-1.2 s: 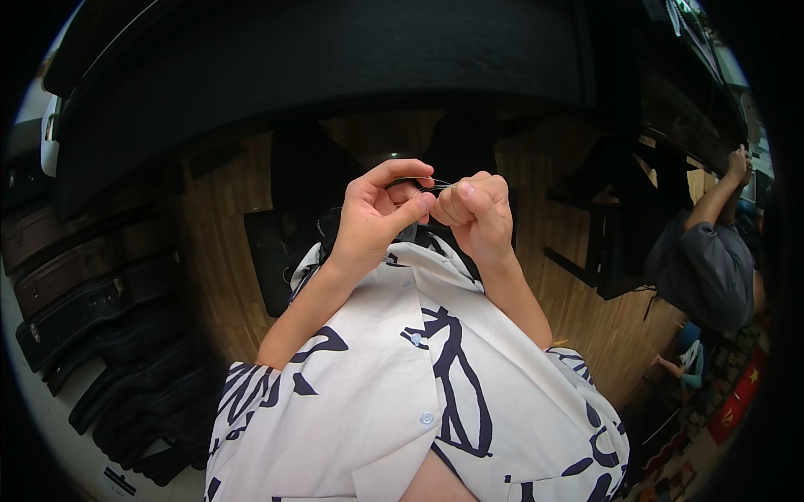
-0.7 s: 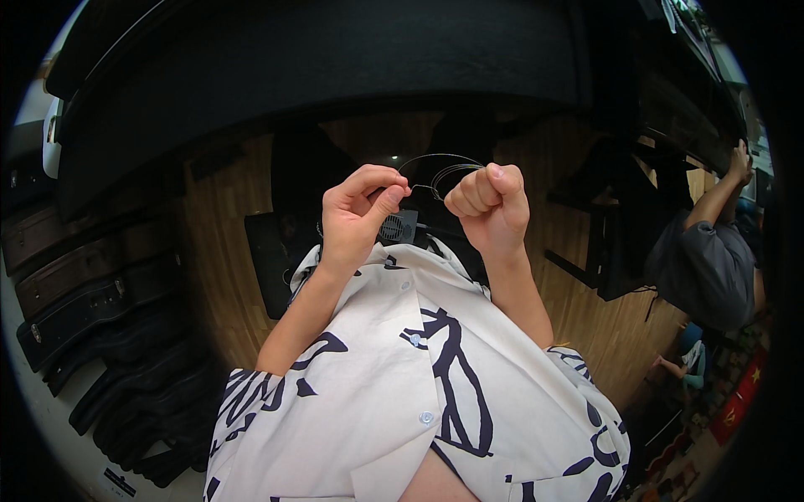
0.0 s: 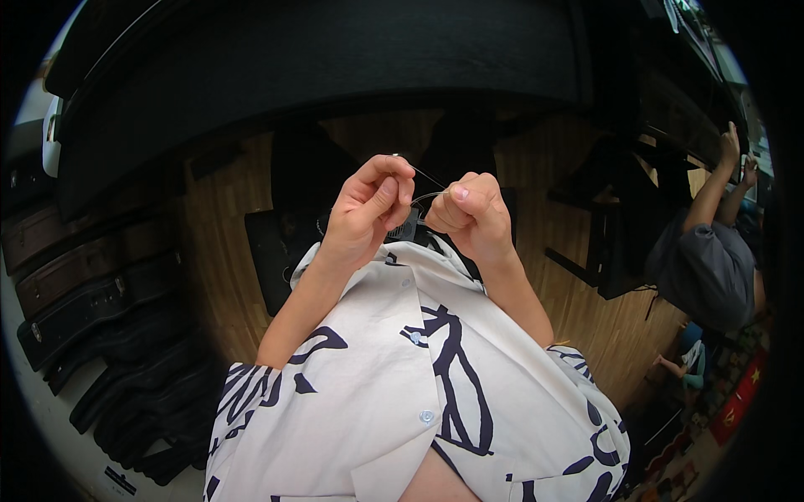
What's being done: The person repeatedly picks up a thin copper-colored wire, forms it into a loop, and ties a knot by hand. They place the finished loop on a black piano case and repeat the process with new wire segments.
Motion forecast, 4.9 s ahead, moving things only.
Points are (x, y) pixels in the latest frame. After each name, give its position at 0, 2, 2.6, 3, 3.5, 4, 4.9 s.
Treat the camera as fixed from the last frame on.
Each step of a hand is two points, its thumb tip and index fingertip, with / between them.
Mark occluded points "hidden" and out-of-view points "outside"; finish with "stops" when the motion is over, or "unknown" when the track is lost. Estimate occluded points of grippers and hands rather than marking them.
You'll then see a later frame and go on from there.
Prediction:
thin metal wire: (430, 191) (393, 236) (435, 202) (421, 179) (404, 182) (415, 180) (413, 182)
left hand: (392, 180)/(409, 178) (424, 207)/(424, 188) (410, 217)/(418, 199) (389, 183)/(418, 201) (384, 174)/(391, 204) (365, 173)/(371, 168) (387, 182)/(395, 175)
right hand: (459, 188)/(480, 223) (401, 250)/(419, 260) (472, 200)/(480, 231) (458, 168)/(464, 210) (425, 179)/(420, 201) (446, 160)/(449, 190) (437, 164)/(438, 192)

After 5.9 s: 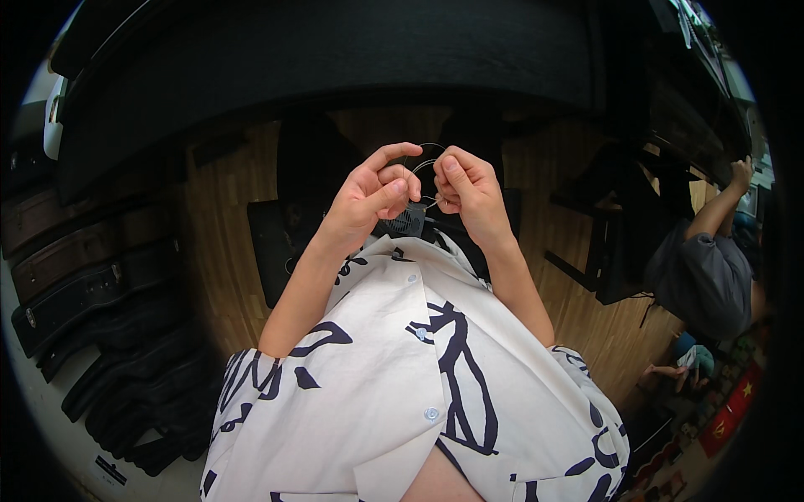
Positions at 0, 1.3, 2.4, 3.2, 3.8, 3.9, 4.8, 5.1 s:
left hand: (404, 180)/(418, 154) (394, 162)/(401, 155) (426, 184)/(422, 180) (409, 180)/(413, 168) (406, 177)/(401, 162) (408, 175)/(403, 162) (401, 173)/(400, 163) (409, 175)/(410, 170)
right hand: (445, 156)/(444, 183) (458, 149)/(453, 169) (450, 155)/(443, 171) (461, 150)/(451, 166) (453, 156)/(443, 173) (448, 157)/(438, 175) (446, 160)/(436, 174) (436, 168)/(430, 179)

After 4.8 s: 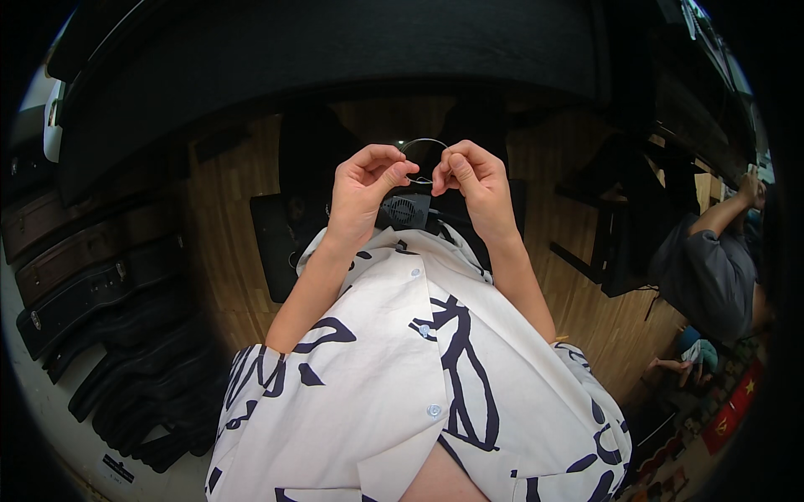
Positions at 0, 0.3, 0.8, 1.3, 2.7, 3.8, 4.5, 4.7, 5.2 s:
thin metal wire: (423, 161) (418, 159) (415, 167) (398, 165) (431, 165) (426, 161) (417, 164) (422, 172) (432, 172)
left hand: (405, 167)/(403, 156) (413, 169)/(414, 164) (408, 168)/(405, 156) (396, 155)/(406, 161) (420, 192)/(431, 189) (422, 177)/(425, 179) (426, 186)/(430, 173) (428, 200)/(424, 202) (433, 198)/(419, 204)
right hand: (450, 154)/(440, 168) (440, 162)/(434, 172) (429, 168)/(429, 168) (414, 180)/(412, 177) (449, 155)/(439, 172) (450, 154)/(442, 159) (438, 160)/(429, 167) (442, 159)/(433, 164) (451, 156)/(442, 158)

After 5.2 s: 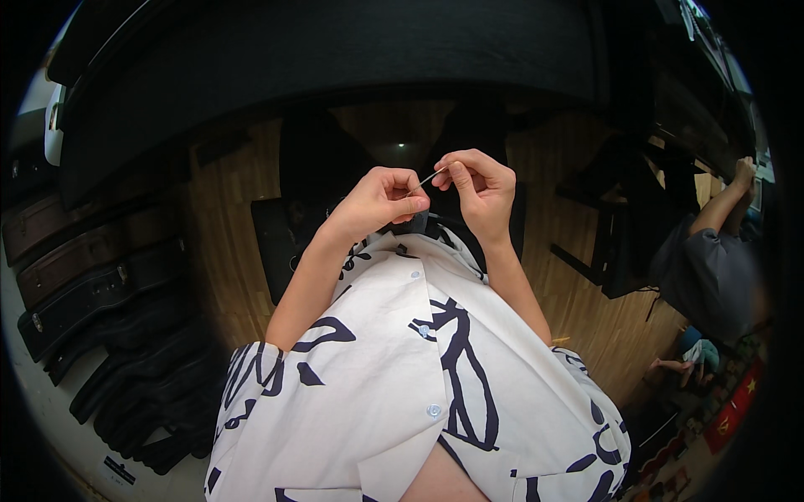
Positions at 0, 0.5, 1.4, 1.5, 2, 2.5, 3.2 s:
thin metal wire: (431, 177) (427, 139) outside outside outside hidden hidden
left hand: (433, 203)/(418, 208) (411, 169)/(415, 143) (407, 20)/(407, 3) (404, 9)/outside (395, 9)/(400, 4) outside (376, 136)/(385, 131)
right hand: (450, 161)/(441, 163) (448, 156)/(435, 158) outside outside outside (462, 37)/(454, 30) (434, 230)/(439, 225)

